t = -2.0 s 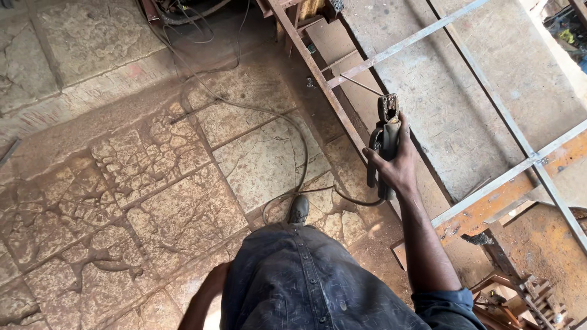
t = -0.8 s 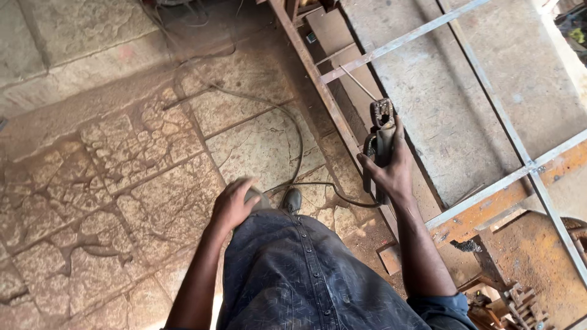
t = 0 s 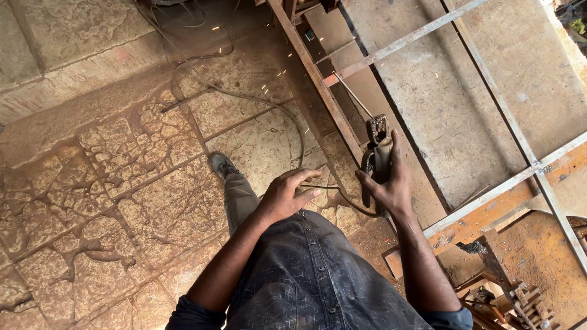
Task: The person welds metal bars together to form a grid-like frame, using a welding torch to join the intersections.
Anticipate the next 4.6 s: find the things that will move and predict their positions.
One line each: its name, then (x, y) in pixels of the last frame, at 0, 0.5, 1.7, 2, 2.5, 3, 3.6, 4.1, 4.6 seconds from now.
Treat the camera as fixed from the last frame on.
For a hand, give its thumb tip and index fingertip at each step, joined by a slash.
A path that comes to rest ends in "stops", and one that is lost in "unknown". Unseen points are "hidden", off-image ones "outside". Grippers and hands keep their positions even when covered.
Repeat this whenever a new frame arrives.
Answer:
left hand: (320, 193)/(319, 173) (314, 190)/(314, 172) (308, 190)/(306, 174) (304, 189)/(303, 174) (301, 188)/(299, 173) (298, 188)/(296, 174) stops

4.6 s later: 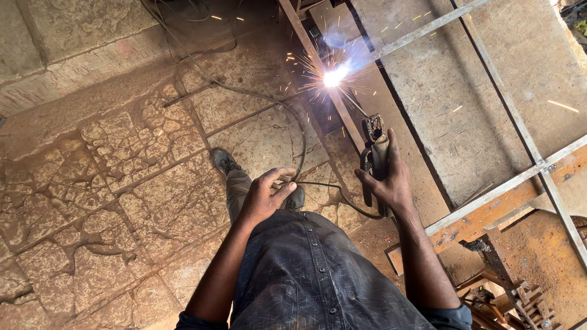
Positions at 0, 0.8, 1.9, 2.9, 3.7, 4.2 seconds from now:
black electrode holder with welding rod: (376, 159) (456, 125) outside (569, 104) (564, 103) (566, 98)
welding cable: (317, 184) (336, 207) (428, 85) (457, 67) stops
left hand: (294, 185)/(293, 171) (338, 217)/(335, 216) (393, 63)/(382, 67) (433, 30)/(429, 23) stops
right hand: (357, 173)/(395, 129) (494, 125)/(456, 103) outside (544, 107)/outside (539, 106)/outside (542, 103)/outside

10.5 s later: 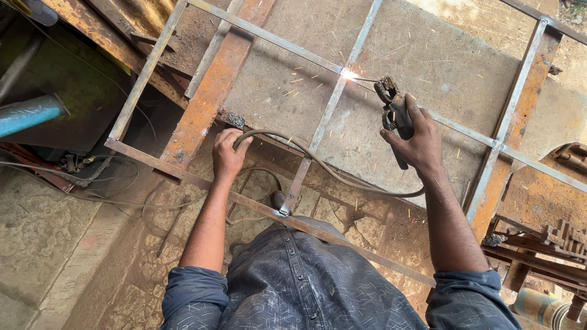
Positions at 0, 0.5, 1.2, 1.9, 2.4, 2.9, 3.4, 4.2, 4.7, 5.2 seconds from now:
black electrode holder with welding rod: (395, 116) (407, 71) (237, 18) (224, 21) (224, 19) (219, 13) (223, 14) (221, 12) stops
welding cable: (293, 140) (268, 136) (203, 144) stops
left hand: (250, 139)/(243, 135) (218, 134)/(206, 136) (207, 149)/(195, 134) (206, 153)/(196, 132) (204, 148)/(193, 130) (203, 146)/(191, 128) (207, 145)/(194, 127) stops
right hand: (382, 134)/(408, 96) (389, 90)/(424, 42) (231, 43)/outside (223, 48)/outside (224, 44)/outside (219, 40)/outside (223, 42)/outside (222, 38)/outside stops

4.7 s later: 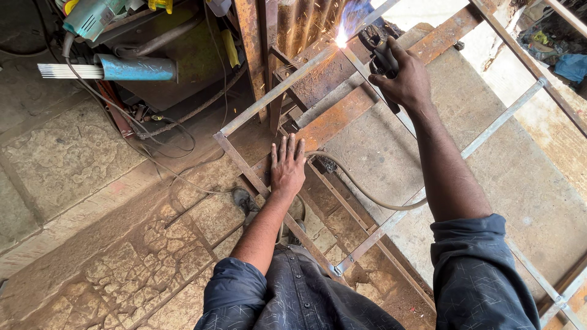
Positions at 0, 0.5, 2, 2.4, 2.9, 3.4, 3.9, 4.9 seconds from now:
black electrode holder with welding rod: (383, 60) (383, 59) (380, 64) (382, 62) (382, 64) (382, 65) (416, 87) (444, 185)
welding cable: (338, 164) (338, 164) (338, 164) (338, 164) (338, 164) (338, 164) (338, 164) (259, 208)
left hand: (303, 159)/(300, 139) (304, 159)/(301, 139) (307, 162)/(303, 141) (305, 157)/(303, 138) (303, 160)/(303, 139) (306, 159)/(304, 140) (304, 158)/(301, 138) (222, 198)/(221, 200)
right hand: (371, 79)/(391, 39) (373, 81)/(392, 40) (370, 83)/(388, 39) (370, 84)/(388, 44) (372, 83)/(391, 44) (370, 83)/(391, 43) (398, 91)/(437, 52) (438, 184)/(458, 150)

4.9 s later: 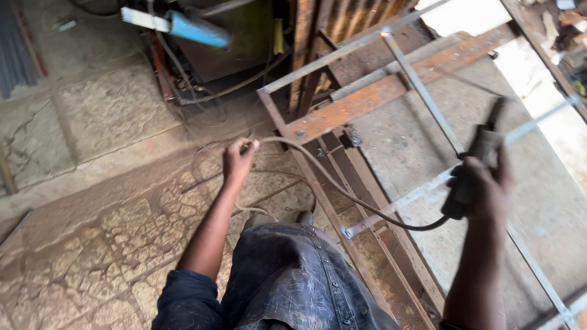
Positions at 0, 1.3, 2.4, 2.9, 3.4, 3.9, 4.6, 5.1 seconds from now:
black electrode holder with welding rod: (475, 165) (304, 113) (302, 117) (303, 118) stops
welding cable: (298, 147) (279, 148) (280, 151) (281, 152) stops
left hand: (256, 143)/(253, 145) (260, 152)/(257, 155) (263, 154)/(261, 156) (263, 156)/(261, 159) stops
right hand: (470, 161)/(496, 135) (300, 143)/(313, 101) (299, 147)/(309, 103) (299, 147)/(310, 104) stops

